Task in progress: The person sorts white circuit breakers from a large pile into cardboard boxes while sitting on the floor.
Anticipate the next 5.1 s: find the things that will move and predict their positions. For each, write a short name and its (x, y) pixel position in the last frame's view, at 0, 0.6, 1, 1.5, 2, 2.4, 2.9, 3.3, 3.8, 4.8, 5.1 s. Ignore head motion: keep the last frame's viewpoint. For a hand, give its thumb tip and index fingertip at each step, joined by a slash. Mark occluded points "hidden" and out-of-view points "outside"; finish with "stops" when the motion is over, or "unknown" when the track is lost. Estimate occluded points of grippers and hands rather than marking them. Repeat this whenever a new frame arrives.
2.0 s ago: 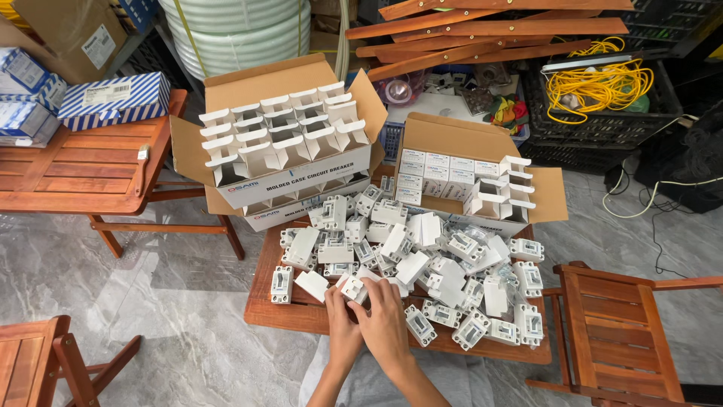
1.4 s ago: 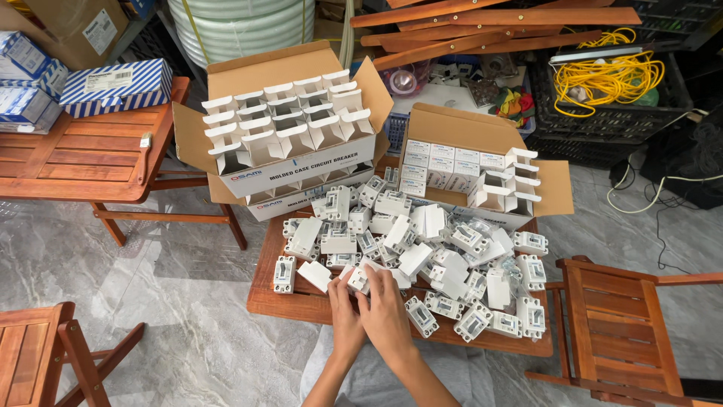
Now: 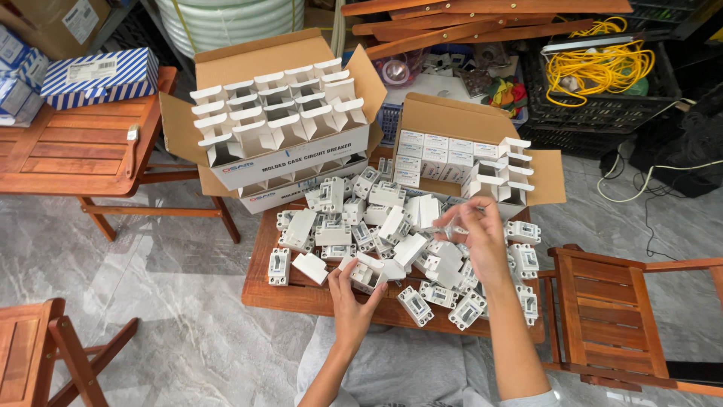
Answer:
small white cardboard box: (368, 274) (362, 274) (361, 274) (363, 270) (362, 269) (365, 274) (362, 272) (359, 275) (359, 276) (439, 162) (437, 162)
small clear bag of screws: (454, 226) (376, 267) (369, 274) hidden hidden hidden hidden hidden hidden hidden hidden
left hand: (383, 285)/(358, 260) (381, 285)/(355, 261) (380, 286)/(354, 262) (376, 290)/(354, 262) (374, 291)/(345, 262) (382, 291)/(350, 271) (367, 282)/(354, 274) (371, 292)/(347, 266) (369, 293)/(349, 268) (444, 202)/(411, 178) (446, 207)/(412, 178)
right hand: (462, 209)/(459, 208) (383, 266)/(374, 256) (376, 276)/(370, 269) (378, 284)/(371, 283) (373, 287)/(360, 276) (387, 291)/(388, 273) (369, 275)/(375, 260) (357, 282)/(355, 274) (359, 287)/(355, 276) (435, 179)/(438, 161) (435, 179)/(447, 166)

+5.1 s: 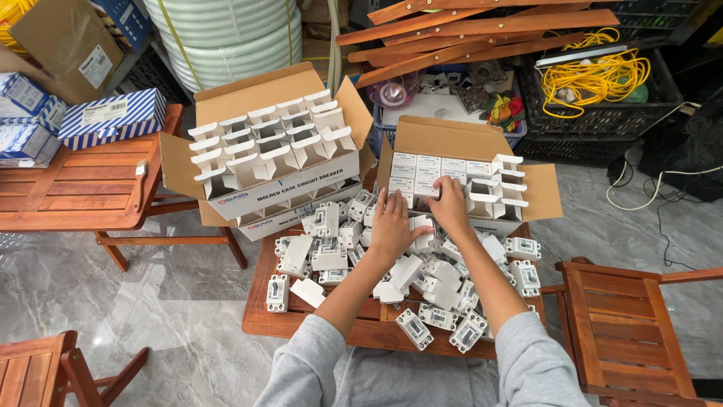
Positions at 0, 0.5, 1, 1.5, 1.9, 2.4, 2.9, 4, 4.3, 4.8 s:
white circuit breaker: (413, 328) (413, 328) (413, 328) (399, 327) (365, 289) (361, 292) (360, 295) (373, 305) (367, 302) (366, 302)
left hand: (436, 229)/(403, 201) (430, 226)/(402, 204) (376, 295)/(372, 269) (374, 354)/(376, 335) (357, 290)/(370, 279) (351, 287)/(370, 282) (352, 289)/(361, 270) (366, 308)/(380, 292) (360, 303)/(373, 289) (357, 303)/(370, 289)
right hand: (426, 201)/(437, 187) (438, 207)/(447, 192) (414, 335)/(417, 318) (393, 334)/(401, 315) (364, 307)/(372, 278) (366, 313)/(370, 289) (359, 313)/(368, 290) (388, 310)/(385, 296) (376, 314)/(376, 295) (374, 314)/(375, 294)

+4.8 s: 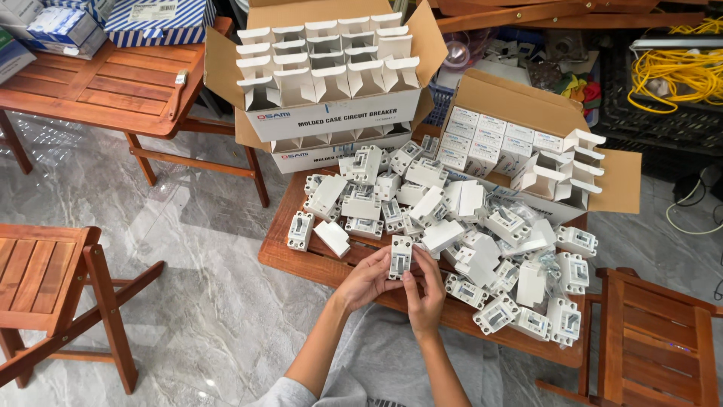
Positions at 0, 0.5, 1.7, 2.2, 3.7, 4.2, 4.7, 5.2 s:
left hand: (390, 257)/(405, 247) (393, 263)/(405, 243) (403, 275)/(411, 248) (402, 277)/(411, 249) (385, 254)/(400, 253) stops
right hand: (408, 271)/(412, 251) (402, 275)/(410, 250) (410, 275)/(416, 250) (412, 272)/(415, 256) (393, 280)/(395, 262) (393, 280)/(390, 268) (395, 280)/(404, 251) (396, 280)/(403, 255)

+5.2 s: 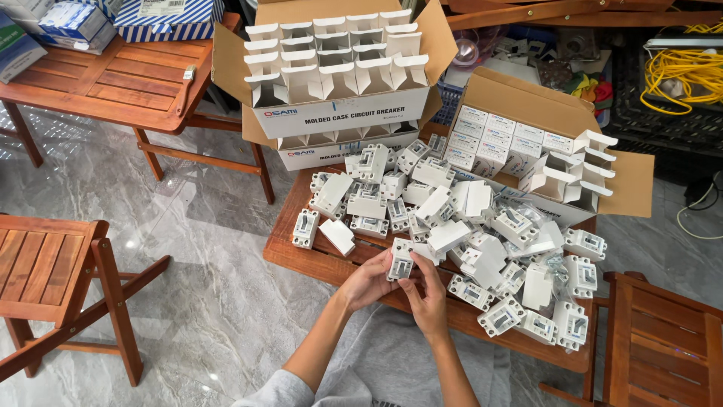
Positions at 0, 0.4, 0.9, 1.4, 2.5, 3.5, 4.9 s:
left hand: (393, 257)/(410, 252) (393, 259)/(409, 253) (392, 257)/(406, 247) (392, 258)/(406, 247) (391, 258)/(406, 247) (386, 255)/(401, 248) (391, 257)/(394, 245)

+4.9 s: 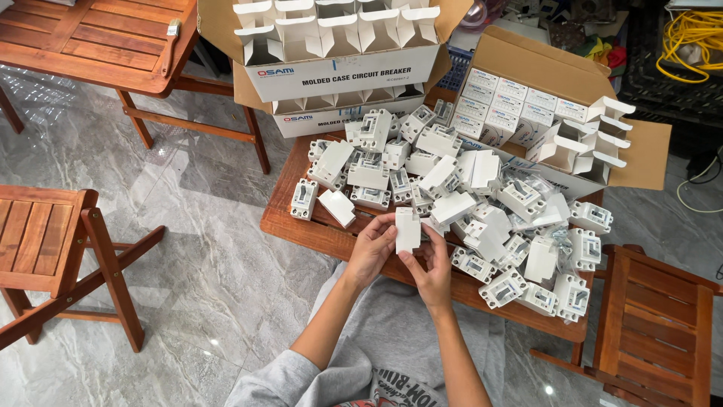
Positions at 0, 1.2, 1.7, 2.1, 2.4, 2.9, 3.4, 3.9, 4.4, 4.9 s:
right hand: (402, 253)/(426, 223) (410, 252)/(429, 222) (404, 253)/(414, 226) (406, 252)/(417, 223) (405, 253)/(419, 225) (411, 251)/(417, 233) stops

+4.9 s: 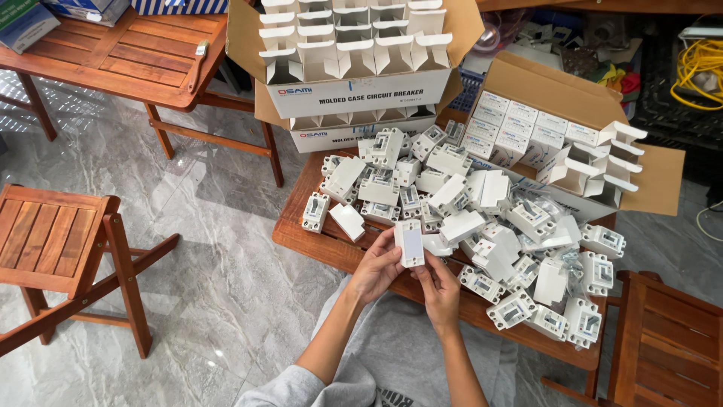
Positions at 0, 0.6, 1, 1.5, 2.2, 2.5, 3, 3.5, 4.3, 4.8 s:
white circuit breaker: (410, 243) (418, 244) (417, 245) (419, 249) (418, 250) (415, 244) (412, 251) (414, 251) (410, 249) (431, 250)
left hand: (400, 246)/(401, 225) (414, 260)/(409, 228) (407, 252)/(405, 226) (410, 260)/(410, 235) (409, 258)/(413, 241) (400, 246)/(408, 239) (396, 243)/(410, 232) (402, 248)/(406, 233) (401, 246)/(411, 230) (421, 253)/(426, 234)
right hand: (417, 264)/(419, 247) (424, 262)/(426, 245) (415, 266)/(423, 243) (421, 266)/(429, 243) (423, 266)/(431, 242) (415, 269)/(430, 241) (418, 269)/(425, 248) (423, 265)/(425, 250) (416, 266)/(411, 259) (432, 269)/(442, 250)

